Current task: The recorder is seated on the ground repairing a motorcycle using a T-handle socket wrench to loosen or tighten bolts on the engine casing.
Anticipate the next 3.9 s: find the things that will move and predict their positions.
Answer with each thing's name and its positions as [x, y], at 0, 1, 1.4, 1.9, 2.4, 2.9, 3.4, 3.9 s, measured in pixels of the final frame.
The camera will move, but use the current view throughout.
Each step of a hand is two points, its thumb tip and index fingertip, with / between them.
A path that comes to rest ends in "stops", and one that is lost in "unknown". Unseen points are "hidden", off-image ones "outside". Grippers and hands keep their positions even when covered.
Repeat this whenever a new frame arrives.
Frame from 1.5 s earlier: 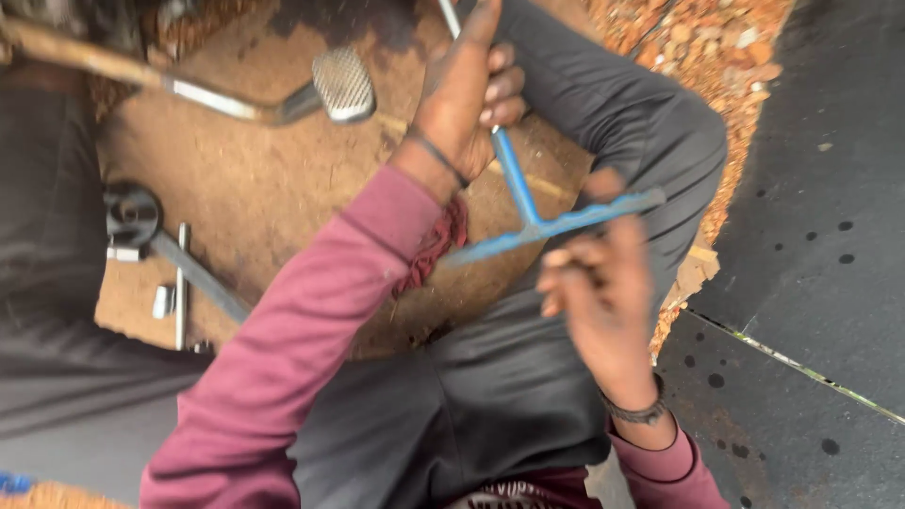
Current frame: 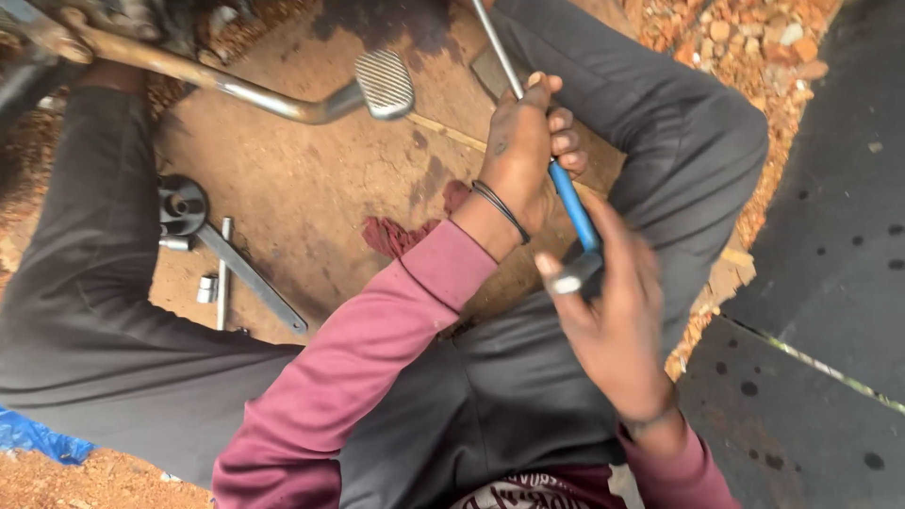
blue T-handle socket wrench: [560, 175] [540, 134] [542, 145] [536, 149] [551, 145] [545, 139] [539, 152] [527, 113]
left hand: [537, 73]/[552, 84] [518, 6]/[520, 18] [561, 34]/[548, 42] [555, 26]/[539, 56] [545, 9]/[556, 34] [532, 2]/[534, 25] outside outside
right hand: [548, 247]/[585, 192] [562, 190]/[551, 159] [615, 248]/[685, 182] [544, 299]/[558, 257] [629, 260]/[635, 198] [539, 294]/[532, 280] [588, 254]/[625, 191] [561, 170]/[533, 114]

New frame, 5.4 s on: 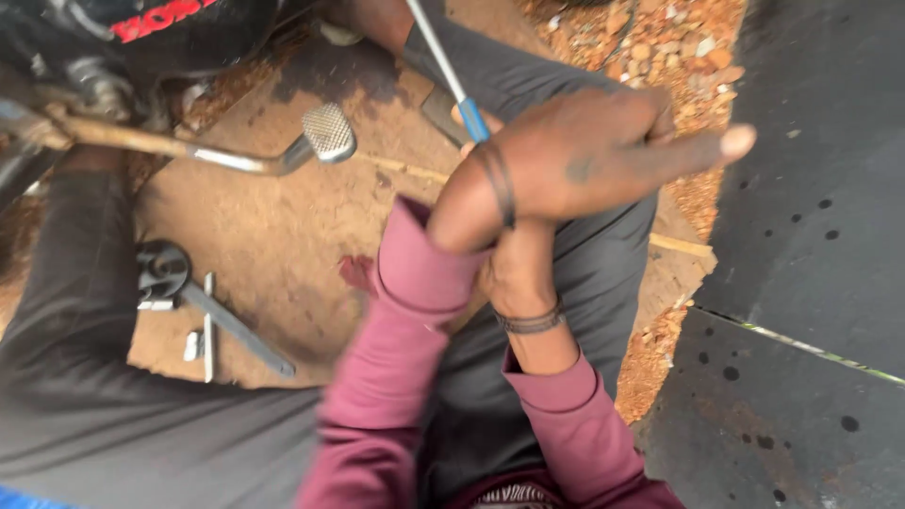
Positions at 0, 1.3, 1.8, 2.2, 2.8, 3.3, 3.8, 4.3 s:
blue T-handle socket wrench: [471, 115] [480, 121] [478, 113] [485, 123] [497, 161] [497, 123] [472, 145] [513, 129]
left hand: [737, 148]/[615, 174] [544, 187]/[485, 185] [538, 267]/[501, 247] [532, 234]/[510, 222] [532, 197]/[539, 180] [468, 96]/[483, 96] [495, 57]/[488, 73] outside
right hand: [506, 163]/[495, 150] [607, 99]/[568, 92] [665, 64]/[631, 142] [624, 96]/[636, 156] [404, 299]/[378, 276] [449, 247]/[451, 245] [563, 217]/[546, 166] [528, 320]/[526, 308]

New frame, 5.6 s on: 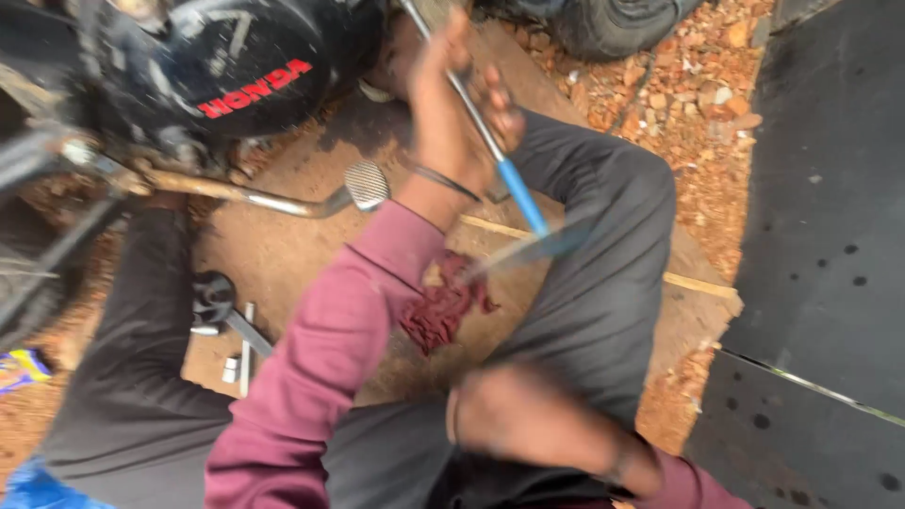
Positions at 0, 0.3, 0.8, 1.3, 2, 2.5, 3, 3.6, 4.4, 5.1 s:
blue T-handle socket wrench: [508, 173] [495, 190] [506, 164] [492, 171] [503, 183] [509, 185] [511, 163] [495, 208] [456, 162] [462, 110]
left hand: [446, 31]/[461, 57] [414, 22]/[438, 46] [502, 57]/[501, 83] [455, 27]/[453, 59] [434, 36]/[450, 70] [426, 35]/[450, 64] [431, 20]/[450, 34] [454, 106]/[488, 106] [416, 77]/[435, 67] [419, 76]/[423, 63]
right hand: [475, 397]/[474, 385] [519, 295]/[528, 259] [522, 279]/[519, 279] [528, 376]/[531, 345] [771, 290]/[792, 235] [583, 344]/[581, 306] [524, 364]/[531, 312] [533, 329]/[610, 234] [491, 193]/[469, 170] [461, 148]/[453, 87]

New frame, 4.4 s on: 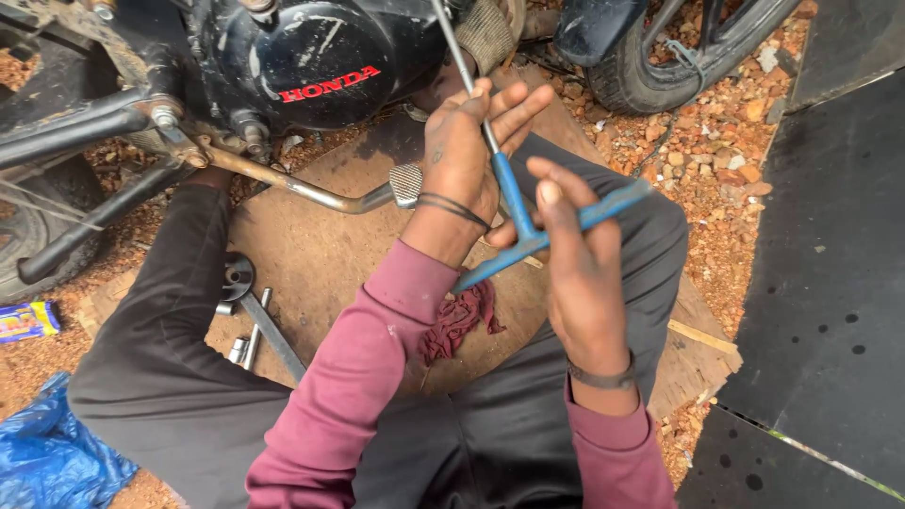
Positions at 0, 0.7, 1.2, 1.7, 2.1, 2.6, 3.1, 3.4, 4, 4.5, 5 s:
blue T-handle socket wrench: [502, 167] [521, 120] [525, 87] [528, 135] [493, 97] [513, 142] [546, 145] [535, 186] [601, 230] [566, 211] [552, 222]
left hand: [476, 89]/[493, 83] [489, 85]/[490, 76] outside/[732, 8] [676, 91]/[666, 183] [633, 122]/[614, 195] [600, 193]/[583, 245] [482, 161]/[501, 185] [544, 178]/[570, 175] [584, 206]/[580, 152] [577, 187]/[573, 142] [582, 121]/[571, 138]
right hand: [537, 194]/[516, 173] [519, 149]/[517, 99] [513, 214]/[550, 185] [480, 172]/[513, 148] [430, 103]/[473, 67] [456, 121]/[523, 77] [552, 189]/[586, 171] [559, 281]/[534, 264] [580, 350]/[565, 306] [541, 392]/[514, 331] [546, 360]/[553, 282]

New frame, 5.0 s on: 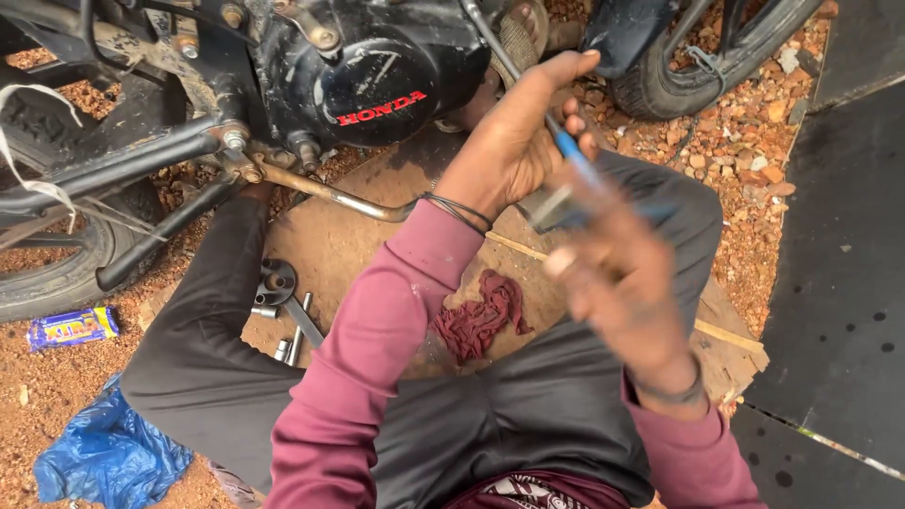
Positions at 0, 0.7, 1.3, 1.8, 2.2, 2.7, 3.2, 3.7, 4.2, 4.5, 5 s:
blue T-handle socket wrench: [567, 144] [570, 144] [554, 140] [573, 141] [556, 147] [568, 141] [560, 146] [587, 124] [549, 146] [547, 140] [564, 144]
left hand: [592, 50]/[582, 74] [569, 20]/[565, 38] [548, 22]/[542, 39] [575, 37]/[568, 73] [536, 41]/[557, 78] outside/[554, 43] [531, 23]/[542, 53] outside/[545, 14] [508, 7]/[527, 50] [491, 11]/[520, 51] [493, 16]/[526, 50]
right hand: [564, 264]/[569, 195] [626, 311]/[604, 264] [529, 401]/[536, 388] [622, 228]/[634, 187] [684, 223]/[683, 182] [581, 371]/[572, 345] [675, 244]/[694, 174] [509, 399]/[505, 403] [702, 278]/[724, 219] [777, 259]/[814, 202] [662, 283]/[653, 199]

